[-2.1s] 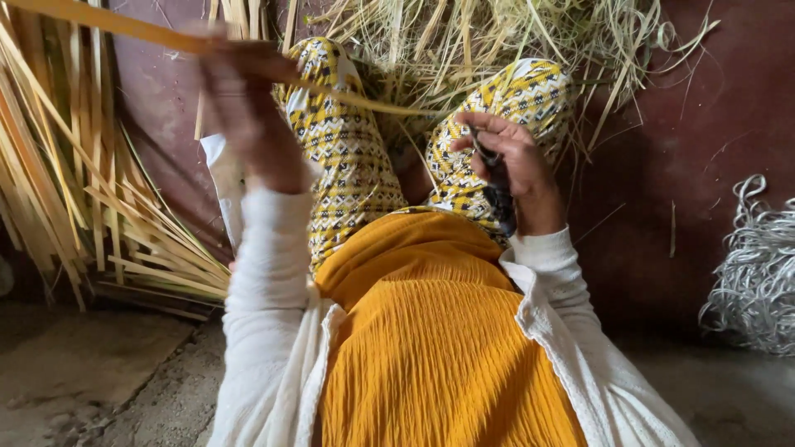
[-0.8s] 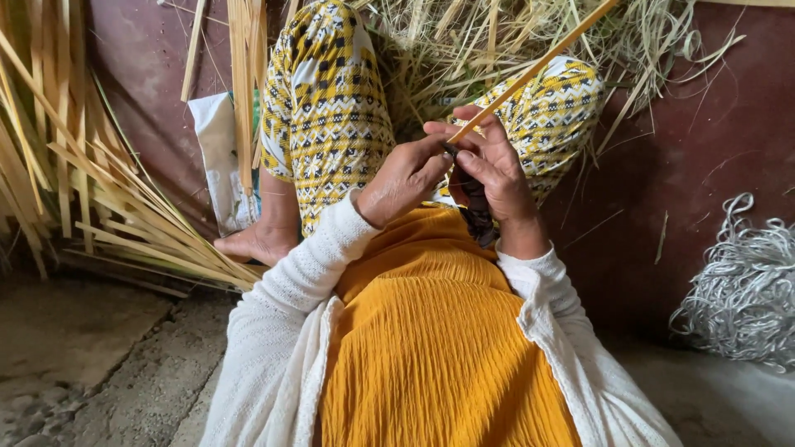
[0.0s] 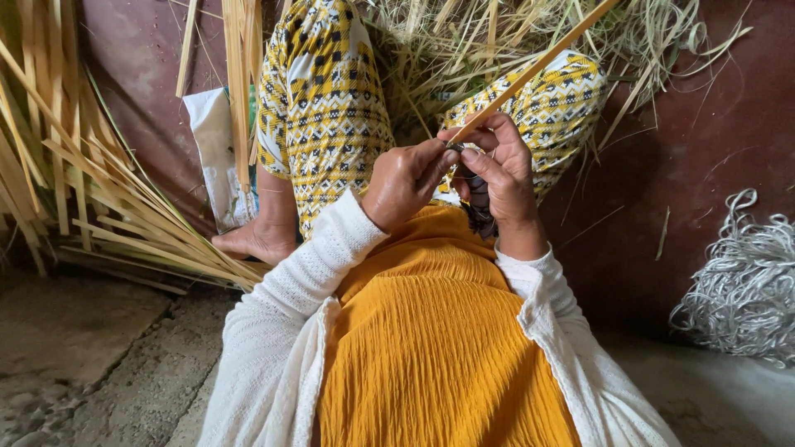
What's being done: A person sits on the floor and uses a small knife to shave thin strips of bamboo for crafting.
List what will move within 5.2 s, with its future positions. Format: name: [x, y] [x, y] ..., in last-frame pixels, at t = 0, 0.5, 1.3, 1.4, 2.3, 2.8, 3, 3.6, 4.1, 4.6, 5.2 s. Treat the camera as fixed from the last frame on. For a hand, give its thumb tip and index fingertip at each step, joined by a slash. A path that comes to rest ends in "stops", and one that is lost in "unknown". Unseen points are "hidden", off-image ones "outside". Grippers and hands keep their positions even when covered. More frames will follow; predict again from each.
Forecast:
long thin bamboo strip: [460, 134] [468, 129] [462, 134] [462, 134] [447, 153] [393, 161] [423, 123] [452, 111] [451, 117] [454, 112] [458, 113]
small knife with dark cloth-wrapped handle: [476, 192] [475, 193] [477, 191] [478, 189] [520, 163] [652, 132] [544, 177] [474, 175] stops
left hand: [454, 156]/[442, 170] [453, 156]/[449, 151] [450, 152]/[439, 167] [451, 151]/[438, 166] [450, 166]/[424, 192] [393, 173]/[390, 184] [414, 139]/[424, 146] [447, 135]/[453, 125] [453, 135]/[454, 137] [454, 136]/[459, 116] [456, 134]/[460, 130]
right hand: [470, 148]/[475, 123] [464, 145]/[471, 123] [468, 147]/[466, 132] [470, 146]/[466, 132] [526, 113]/[526, 92] [715, 71]/[738, 45] [565, 97]/[570, 62] [458, 133]/[463, 98] [474, 121]/[473, 102] [463, 127]/[465, 97] [467, 127]/[463, 107]

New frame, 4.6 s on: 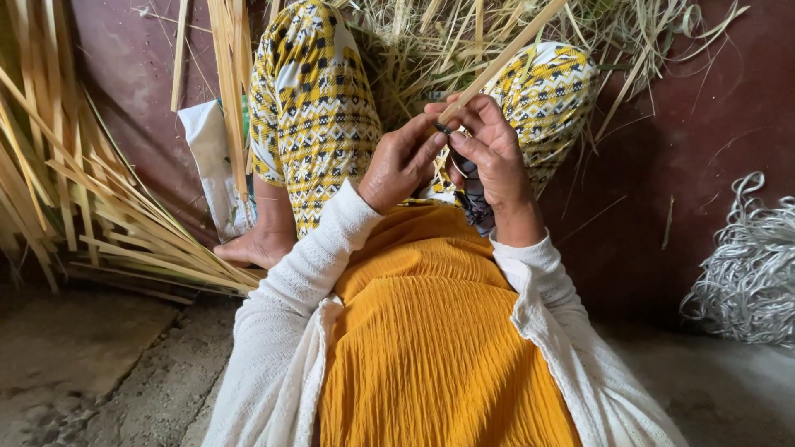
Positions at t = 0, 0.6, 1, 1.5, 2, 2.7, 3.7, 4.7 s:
long thin bamboo strip: [445, 117] [449, 117] [450, 116] [439, 146] [425, 133] [426, 147] [451, 116] [459, 117]
small knife with dark cloth-wrapped handle: [468, 179] [468, 178] [469, 174] [547, 141] [515, 172] [529, 137] [470, 173] [476, 177]
left hand: [445, 140]/[450, 120] [447, 138]/[451, 133] [451, 136]/[452, 137] [434, 166]/[440, 162] [421, 152]/[425, 150] [422, 166]/[423, 161] [438, 142]/[443, 135] [452, 135]/[429, 155]
right hand: [454, 131]/[454, 101] [458, 130]/[453, 111] [463, 125]/[457, 108] [571, 76]/[574, 47] [523, 107]/[530, 48] [524, 84]/[522, 63] [451, 137]/[452, 91] [466, 129]/[462, 119]

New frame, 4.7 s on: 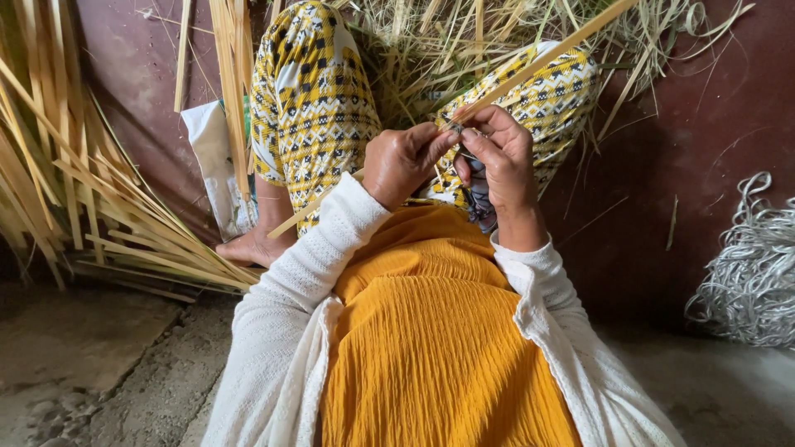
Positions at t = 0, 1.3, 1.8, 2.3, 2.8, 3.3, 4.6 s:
long thin bamboo strip: [457, 119] [445, 107] [449, 110] [431, 144] [411, 138] [441, 133] [425, 126]
small knife with dark cloth-wrapped handle: [476, 179] [474, 170] [473, 169] [553, 142] [480, 176] [492, 170] [465, 170]
left hand: [451, 137]/[429, 158] [435, 118]/[445, 112] [455, 126]/[446, 136] [423, 154]/[424, 155] [433, 135]/[434, 130] [436, 150]/[436, 148] [419, 140]/[423, 129]
right hand: [465, 130]/[461, 121] [464, 126]/[470, 73] [463, 120]/[460, 102] [579, 72]/[580, 52] [467, 133]/[462, 92] [479, 121]/[479, 101] [444, 125]/[431, 100]

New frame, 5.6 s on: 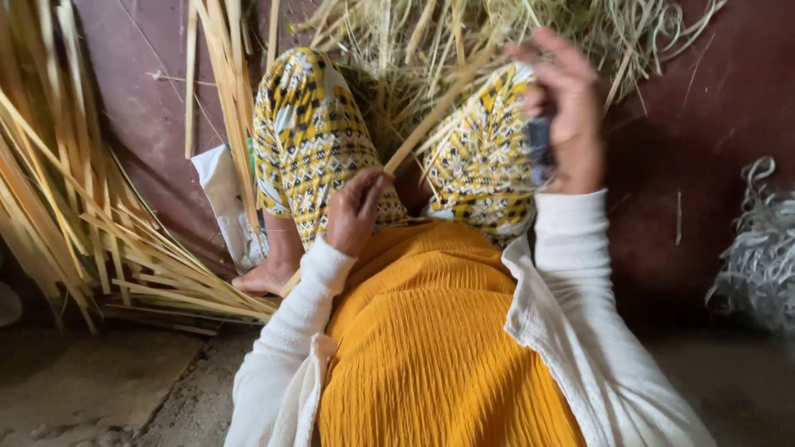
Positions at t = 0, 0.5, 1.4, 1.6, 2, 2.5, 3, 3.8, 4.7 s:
long thin bamboo strip: [391, 165] [395, 168] [401, 161] [395, 160] [397, 164] [387, 184] [395, 151] [390, 193] hidden
small knife with dark cloth-wrapped handle: [539, 137] [474, 157] [483, 142] [468, 161] [466, 163] [509, 134] [463, 173] [488, 141] [494, 125]
left hand: [385, 187]/[390, 178] [392, 183]/[400, 175] [394, 175]/[401, 164] [395, 169]/[399, 159] [390, 177]/[398, 167] [383, 196]/[387, 187] [391, 158]/[395, 175] [391, 196]/[389, 209] [173, 266]/[155, 270]
right hand: [535, 69]/[534, 40] [449, 115]/[442, 101] [458, 105]/[451, 93] [439, 120]/[433, 105] [438, 125]/[434, 111] [498, 70]/[495, 62] [441, 134]/[422, 105] [467, 100]/[459, 88] [475, 70]/[464, 46]

